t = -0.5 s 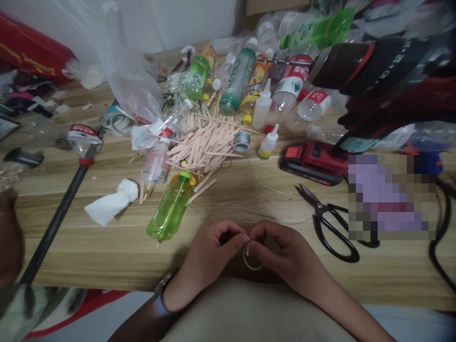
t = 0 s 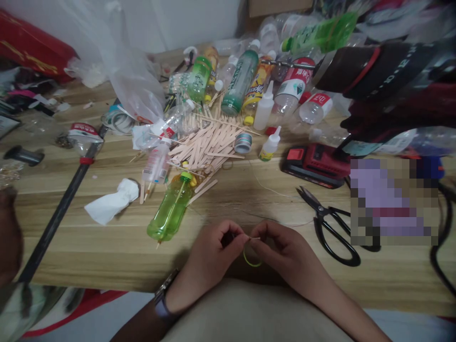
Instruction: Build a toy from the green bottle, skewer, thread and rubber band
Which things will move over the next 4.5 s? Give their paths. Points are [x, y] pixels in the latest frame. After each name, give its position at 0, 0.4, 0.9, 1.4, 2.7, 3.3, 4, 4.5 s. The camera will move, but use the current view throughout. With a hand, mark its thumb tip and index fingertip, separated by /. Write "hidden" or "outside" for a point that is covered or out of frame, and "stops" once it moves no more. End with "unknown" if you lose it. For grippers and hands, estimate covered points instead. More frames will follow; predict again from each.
yellow-green plastic ring: [253, 256] [248, 257] [243, 258] [239, 259] [239, 257] [242, 261] [242, 252] [244, 246]
thin thread: [249, 238] [248, 238] [249, 238] [253, 239] [252, 247] [250, 246] [274, 243] [251, 243]
left hand: [243, 235]/[243, 241] [239, 233]/[241, 239] [246, 235]/[244, 243] [254, 233]/[242, 246] [251, 234]/[239, 244] [254, 235]/[241, 246] [247, 238]/[237, 249] [233, 229]/[227, 258]
right hand: [251, 238]/[254, 248] [250, 238]/[249, 247] [248, 240]/[249, 242] [254, 240]/[258, 252] [253, 239]/[248, 246] [257, 243]/[257, 253] [268, 242]/[275, 246] [254, 240]/[261, 250]

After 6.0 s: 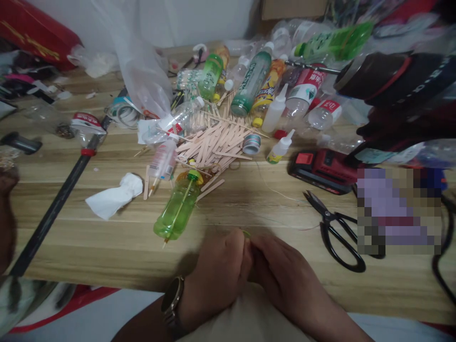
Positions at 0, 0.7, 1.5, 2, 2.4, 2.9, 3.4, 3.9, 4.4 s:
yellow-green plastic ring: [247, 236] [250, 238] [254, 239] [260, 273] hidden hidden hidden [246, 237] [253, 236]
thin thread: hidden [266, 234] [256, 252] [277, 245] [253, 249] [252, 247] [252, 248] [252, 249] [256, 244]
left hand: [246, 243]/[242, 260] [247, 243]/[250, 237] [253, 248]/[256, 255] [250, 279]/[240, 284] [251, 269]/[226, 272] [252, 250]/[232, 266] [251, 253]/[243, 273] [247, 242]/[235, 256] [249, 247]/[255, 245]
right hand: [257, 251]/[253, 266] [271, 229]/[270, 244] [265, 240]/[264, 252] [273, 242]/[273, 251] [266, 248]/[268, 260] [254, 246]/[257, 259] [255, 250]/[246, 260] [256, 239]/[256, 253] [272, 234]/[270, 244]

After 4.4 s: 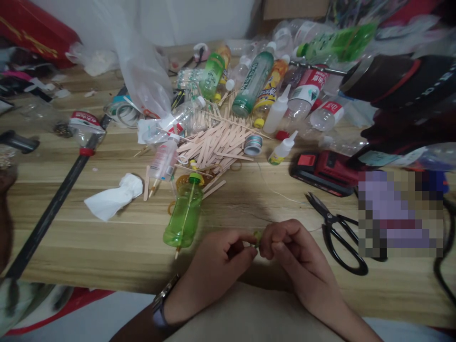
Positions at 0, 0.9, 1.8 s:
yellow-green plastic ring: [256, 239] [253, 246] [247, 240]
thin thread: [259, 247] [257, 251] [252, 232]
left hand: [252, 250]/[257, 248] [250, 255]/[253, 254] [245, 237]/[240, 241]
right hand: [276, 238]/[274, 248] [267, 245]/[267, 258] [261, 239]/[253, 239]

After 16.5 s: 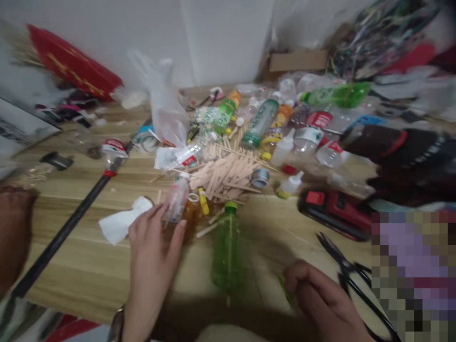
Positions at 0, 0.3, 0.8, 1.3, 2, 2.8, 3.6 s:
yellow-green plastic ring: [288, 288] [294, 298] [295, 310] [273, 307] outside [293, 320] [286, 310]
thin thread: hidden hidden [281, 276] [290, 306] [280, 306] outside [297, 307]
left hand: [183, 223]/[174, 208] [281, 315]/[282, 284] [281, 314]/[287, 329] [278, 308]/[280, 324] [267, 323]/outside [283, 322]/outside [285, 305]/[281, 325]
right hand: [287, 276]/[292, 294] [291, 282]/[295, 292] [296, 294]/[293, 299] [298, 304]/[288, 310] [319, 304]/[317, 332] outside [294, 312]/[292, 334]

